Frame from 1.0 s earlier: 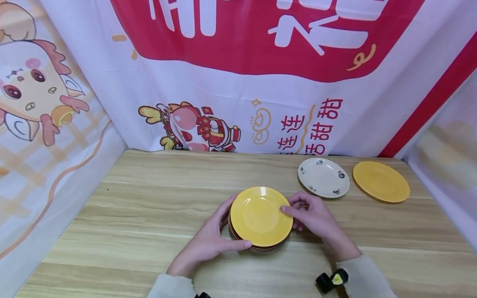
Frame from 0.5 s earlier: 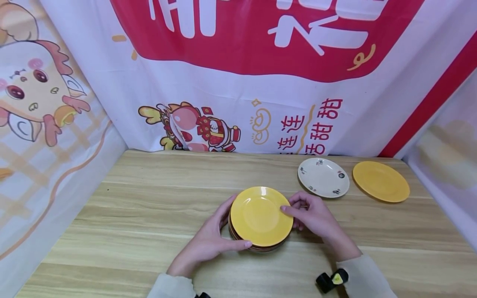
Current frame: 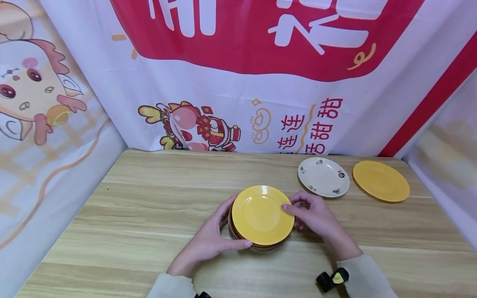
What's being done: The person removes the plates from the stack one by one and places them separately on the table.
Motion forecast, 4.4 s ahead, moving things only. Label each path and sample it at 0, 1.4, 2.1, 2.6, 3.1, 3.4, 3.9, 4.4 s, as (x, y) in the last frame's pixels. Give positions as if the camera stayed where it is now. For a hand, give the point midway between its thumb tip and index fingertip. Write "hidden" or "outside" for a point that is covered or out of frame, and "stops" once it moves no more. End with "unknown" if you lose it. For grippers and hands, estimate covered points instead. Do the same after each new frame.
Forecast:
small yellow plate: (263, 215) (265, 215) (267, 214) (271, 212) (273, 211) (273, 211) (274, 209) (277, 199)
right hand: (281, 205) (281, 203) (283, 201) (286, 199) (288, 197) (289, 197) (290, 195) (293, 191)

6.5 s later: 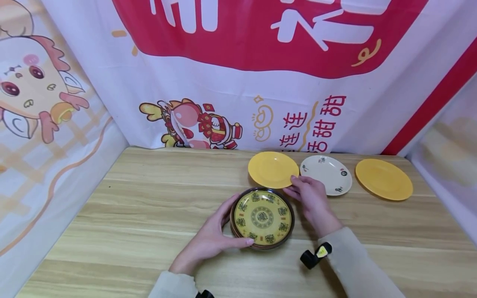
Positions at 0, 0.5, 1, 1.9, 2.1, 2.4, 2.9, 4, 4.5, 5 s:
right hand: (288, 176) (285, 178) (283, 181) (283, 183) (283, 183) (282, 187) (281, 193) (277, 204) stops

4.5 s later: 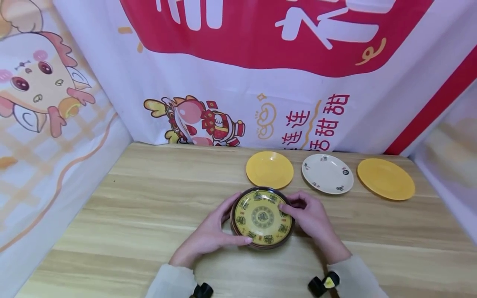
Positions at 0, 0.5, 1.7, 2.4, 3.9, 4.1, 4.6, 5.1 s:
yellow patterned plate with dark rim: (262, 217) (263, 216) (264, 215) (269, 214) (272, 213) (272, 213) (275, 212) (278, 208)
left hand: (242, 213) (242, 213) (241, 215) (241, 215) (244, 216) (241, 214) (253, 218) (249, 216)
right hand: (278, 202) (279, 202) (282, 204) (286, 201) (288, 198) (288, 199) (290, 198) (295, 194)

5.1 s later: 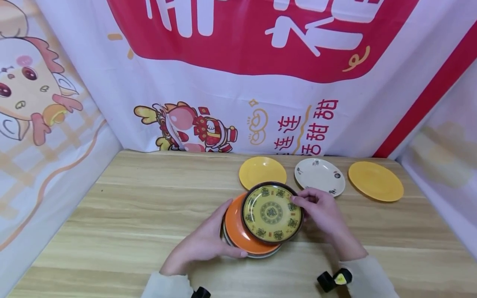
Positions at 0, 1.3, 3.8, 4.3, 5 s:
yellow patterned plate with dark rim: (272, 213) (338, 213) hidden hidden (397, 230)
right hand: (288, 198) (357, 211) unknown

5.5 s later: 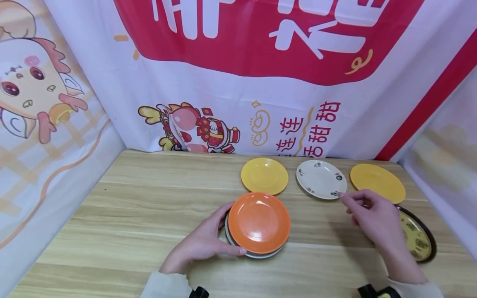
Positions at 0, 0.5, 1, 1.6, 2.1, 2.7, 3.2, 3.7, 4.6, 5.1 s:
orange plate: (259, 223) (259, 223) (259, 223) (259, 222) (261, 223) (261, 223) (262, 222) (263, 223) (270, 222) (281, 221)
right hand: (337, 195) (289, 206) (278, 216) (280, 217) (282, 217) (282, 216) (282, 216) (283, 216) (287, 211) (298, 206)

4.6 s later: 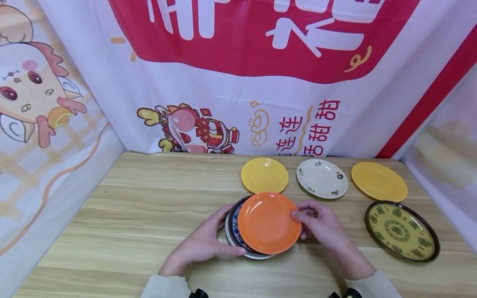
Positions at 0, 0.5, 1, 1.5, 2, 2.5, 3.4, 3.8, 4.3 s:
orange plate: (270, 223) (281, 221) (297, 219) (316, 224) (324, 230) (326, 232) stops
right hand: (287, 211) (298, 205) (312, 203) (329, 208) (337, 213) (339, 216) (344, 217) (339, 203) (295, 207)

